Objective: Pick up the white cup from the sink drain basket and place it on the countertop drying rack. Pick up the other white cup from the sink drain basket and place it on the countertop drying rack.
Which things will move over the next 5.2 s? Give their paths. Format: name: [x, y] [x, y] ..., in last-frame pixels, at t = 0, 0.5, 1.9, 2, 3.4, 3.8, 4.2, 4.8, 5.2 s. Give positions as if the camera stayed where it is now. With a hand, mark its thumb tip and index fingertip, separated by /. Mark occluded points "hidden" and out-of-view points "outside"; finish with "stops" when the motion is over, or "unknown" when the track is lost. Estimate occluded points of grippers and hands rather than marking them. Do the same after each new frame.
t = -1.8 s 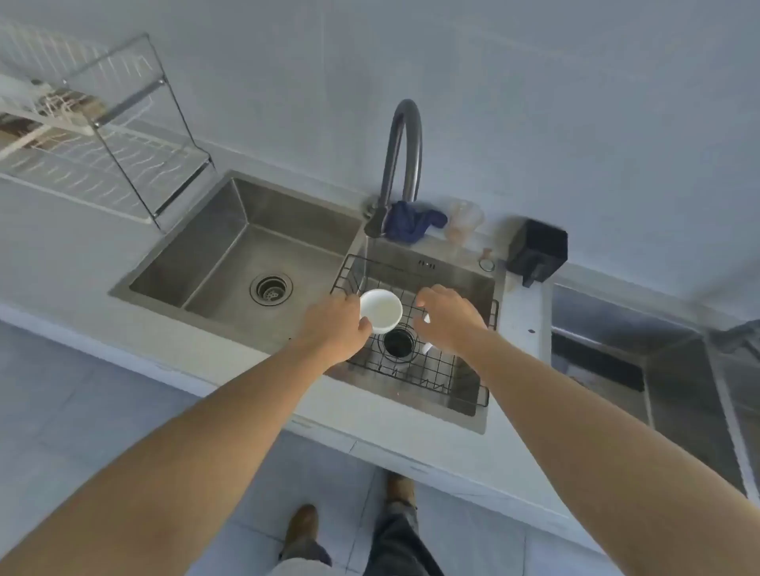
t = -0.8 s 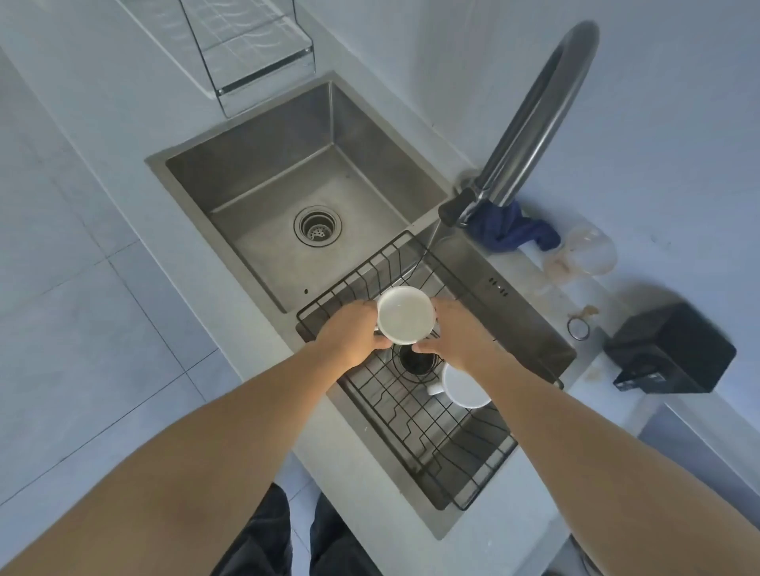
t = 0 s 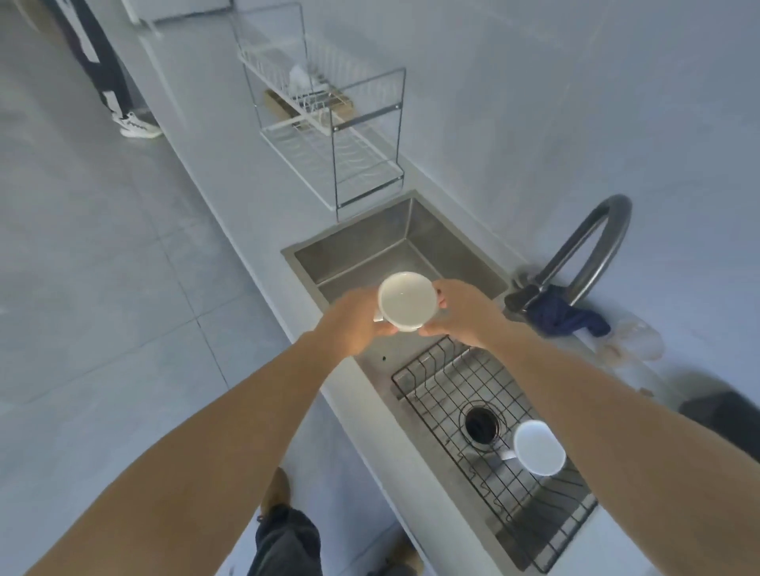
white cup: [407, 300] [279, 223] [296, 127] [299, 127] [307, 130] stops
left hand: [395, 331]/[392, 303] [263, 244]/[257, 228] [282, 133]/[287, 125] [284, 132]/[289, 125] [278, 142]/[296, 124] [274, 229]/[311, 202] [285, 331]/[338, 305] [463, 433]/[487, 409] [497, 434]/[512, 410]
right hand: [421, 336]/[419, 298] [283, 248]/[293, 220] [291, 140]/[302, 124] [293, 137]/[308, 124] [295, 162]/[327, 161] [284, 244]/[318, 248] [295, 362]/[347, 376] [479, 479]/[544, 496] [524, 478]/[583, 478]

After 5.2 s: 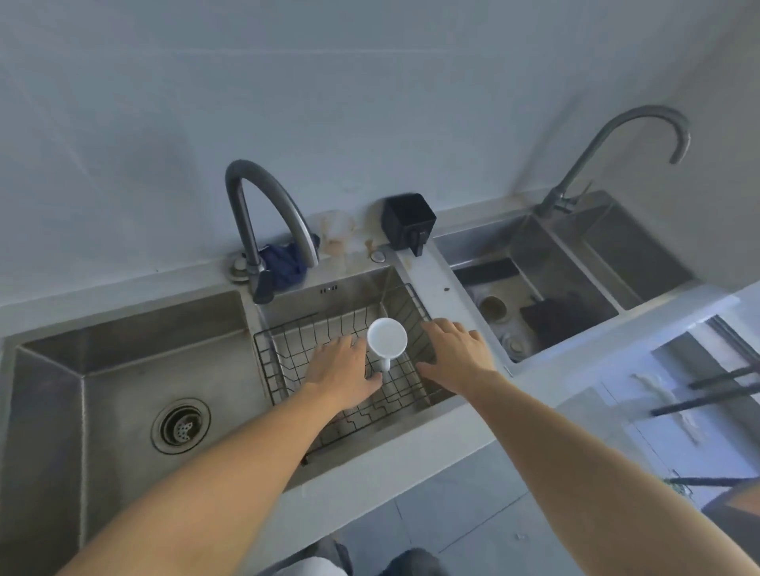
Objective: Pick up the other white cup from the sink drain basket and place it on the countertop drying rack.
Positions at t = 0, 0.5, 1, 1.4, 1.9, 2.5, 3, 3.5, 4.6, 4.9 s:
white cup: [386, 340] [386, 340] [387, 339] [386, 338] [371, 344] [208, 502] outside outside outside outside
left hand: [381, 373]/[361, 349] [400, 358]/[374, 351] [400, 359]/[375, 365] [398, 353]/[375, 354] [389, 363]/[358, 362] [241, 527]/[189, 532] outside outside outside outside
right hand: [417, 366]/[424, 323] [424, 343]/[407, 305] [412, 343]/[383, 314] [406, 348]/[379, 319] [402, 351]/[368, 326] [265, 507]/[202, 484] outside outside outside outside

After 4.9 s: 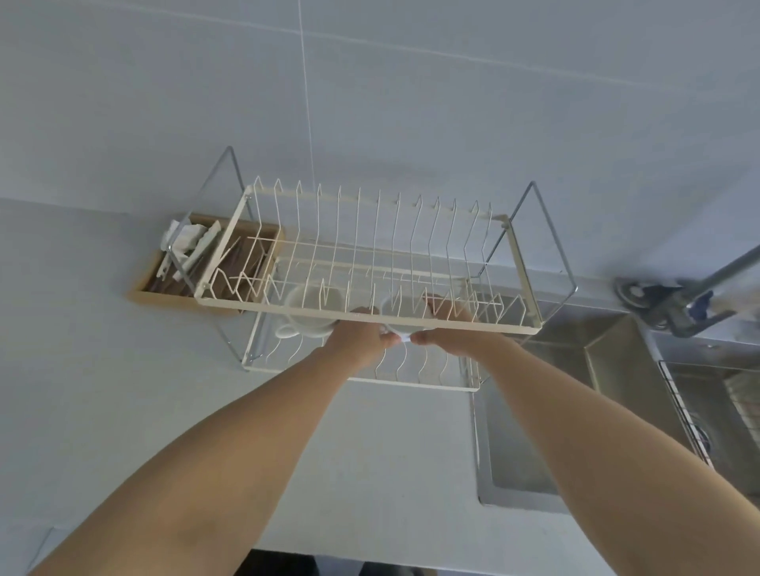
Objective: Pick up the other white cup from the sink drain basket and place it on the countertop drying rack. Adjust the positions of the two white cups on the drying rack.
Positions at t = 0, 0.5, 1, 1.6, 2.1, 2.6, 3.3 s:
white cup: [313, 310] [313, 310] [318, 307] [322, 308] [326, 306] stops
left hand: [397, 336]/[380, 329] [385, 350]/[374, 331] [286, 340]/[271, 329] [281, 324]/[290, 324] [309, 333]/[307, 343] [323, 332]/[318, 347] [321, 334]/[315, 349]
right hand: [413, 341]/[412, 307] [418, 340]/[440, 298] [367, 334]/[372, 353] [377, 336]/[373, 353] [405, 347]/[398, 371] [409, 345]/[407, 369] [401, 346]/[402, 369]

